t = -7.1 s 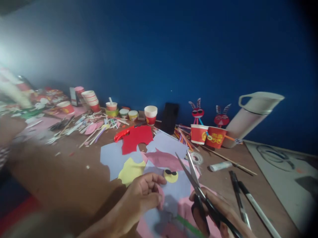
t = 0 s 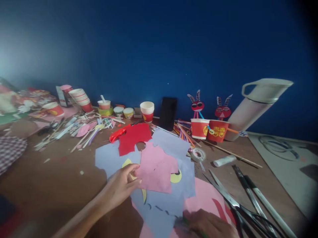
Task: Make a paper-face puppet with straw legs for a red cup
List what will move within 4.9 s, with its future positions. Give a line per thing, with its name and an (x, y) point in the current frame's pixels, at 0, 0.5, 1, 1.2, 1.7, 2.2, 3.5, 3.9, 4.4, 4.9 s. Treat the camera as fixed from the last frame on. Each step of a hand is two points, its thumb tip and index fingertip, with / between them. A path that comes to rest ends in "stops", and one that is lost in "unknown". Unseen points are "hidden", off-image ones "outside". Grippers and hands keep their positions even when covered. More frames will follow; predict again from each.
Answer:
small pink paper cutout: hidden hidden hidden (221, 220) (216, 215) hidden (197, 204) (201, 205) (194, 204) (180, 208)
large pink paper sheet with cut edges: (156, 169) (156, 171) (154, 171) (156, 171) (152, 171) (130, 184) (136, 171) stops
yellow paper face with black eyes: (176, 177) (176, 177) (176, 177) (176, 177) (176, 177) (176, 177) (176, 175) (180, 208) (174, 193) (175, 191)
left hand: (140, 178)/(140, 168) (146, 153)/(143, 154) (148, 154)/(144, 154) (150, 154)/(144, 148) (148, 154)/(141, 154) (125, 163)/(123, 150) (171, 167)/(168, 172) (174, 196)/(171, 201) (166, 177)/(168, 184) (180, 206)/(173, 213)

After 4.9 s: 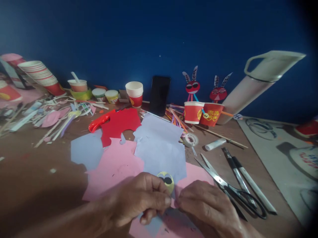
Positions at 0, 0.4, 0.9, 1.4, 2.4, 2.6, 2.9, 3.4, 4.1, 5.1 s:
small pink paper cutout: (173, 203) (170, 195) (169, 191) (184, 183) (196, 179) (189, 174) (181, 166) (175, 159) hidden hidden
white glue stick: (216, 144) (216, 144) (216, 144) (216, 144) (216, 144) (216, 144) (216, 144) (214, 143) hidden (171, 145)
clear glue stick cap: (209, 147) (209, 147) (209, 147) (209, 147) (209, 147) (209, 147) (209, 147) (209, 145) hidden (200, 152)
left hand: (173, 201)/(165, 207) (169, 192)/(161, 199) (164, 187)/(159, 198) (177, 184)/(177, 189) (197, 172)/(185, 181) (193, 171)/(184, 177) (185, 164)/(180, 165) (180, 157)/(173, 163) (192, 155)/(195, 155) (173, 134)/(167, 137)
right hand: (186, 210)/(178, 207) (177, 191)/(177, 199) (180, 191)/(182, 201) (187, 187)/(183, 194) (211, 190)/(200, 188) (217, 161)/(211, 162) (225, 148)/(220, 148) (222, 144)/(211, 140) (188, 182)/(181, 170) (210, 152)/(208, 152)

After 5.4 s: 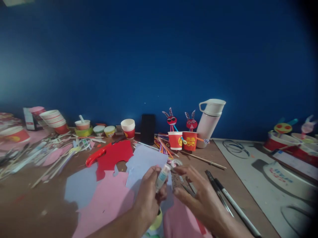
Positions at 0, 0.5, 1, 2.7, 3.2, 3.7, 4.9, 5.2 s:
small pink paper cutout: hidden (173, 178) hidden hidden hidden hidden (166, 175) (167, 173)
white glue stick: (162, 177) (182, 180) (169, 177) (171, 185) (170, 182) (168, 180) (189, 181) (185, 185)
left hand: (163, 167)/(162, 173) (173, 177)/(173, 180) (172, 175)/(172, 179) (177, 190)/(181, 194) (176, 187)/(179, 190) (176, 185)/(179, 190) (166, 171)/(169, 173) (168, 174)/(172, 176)
right hand: (175, 187)/(173, 173) (184, 175)/(175, 167) (169, 191)/(173, 192) unknown

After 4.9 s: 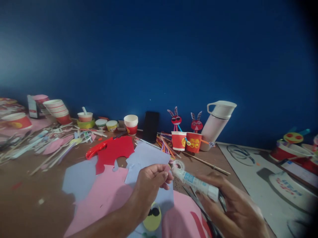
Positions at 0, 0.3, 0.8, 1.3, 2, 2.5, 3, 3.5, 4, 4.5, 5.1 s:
small pink paper cutout: (170, 175) (171, 173) (178, 181) (180, 187) (176, 179) (180, 187) (184, 193) (185, 199) (184, 200) (182, 185) (176, 181)
white glue stick: (196, 183) (192, 187) (202, 202) (206, 207) (210, 202) (204, 201) (215, 175) (201, 184) (200, 190) (203, 177) (193, 181)
left hand: (170, 171)/(173, 173) (172, 173)/(176, 176) (178, 188)/(188, 187) (183, 193)/(192, 200) (183, 183)/(185, 188) (184, 195)/(192, 197) (185, 201)/(192, 207) (178, 211)/(188, 214) (177, 215)/(182, 220) (179, 188)/(184, 183) (183, 184)/(181, 187)
right hand: (199, 193)/(194, 181) (197, 195)/(191, 183) (193, 195)/(186, 185) (194, 195)/(189, 189) (199, 195)/(193, 186) (191, 194)/(187, 187) (203, 175)/(199, 164) (196, 191)/(186, 175) (193, 196)/(183, 179) (190, 178)/(191, 166) (185, 179)/(186, 170)

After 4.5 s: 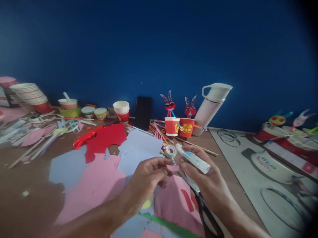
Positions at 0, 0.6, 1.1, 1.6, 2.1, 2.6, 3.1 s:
small pink paper cutout: (173, 169) (167, 165) (165, 161) (165, 163) (168, 170) (170, 172) (178, 177)
white glue stick: (193, 159) (184, 164) (185, 165) (186, 178) (191, 174) (192, 170) (195, 162)
left hand: (170, 172)/(175, 167) (173, 168)/(171, 170) (167, 161)/(169, 166) (166, 170)/(174, 171) (172, 176)/(175, 176) (174, 176)/(173, 182) (180, 186)/(185, 195)
right hand: (181, 161)/(182, 150) (175, 162)/(177, 155) (175, 163)/(177, 155) (177, 177)/(171, 167) (178, 172)/(175, 168) (181, 169)/(177, 167) (188, 162)/(185, 168)

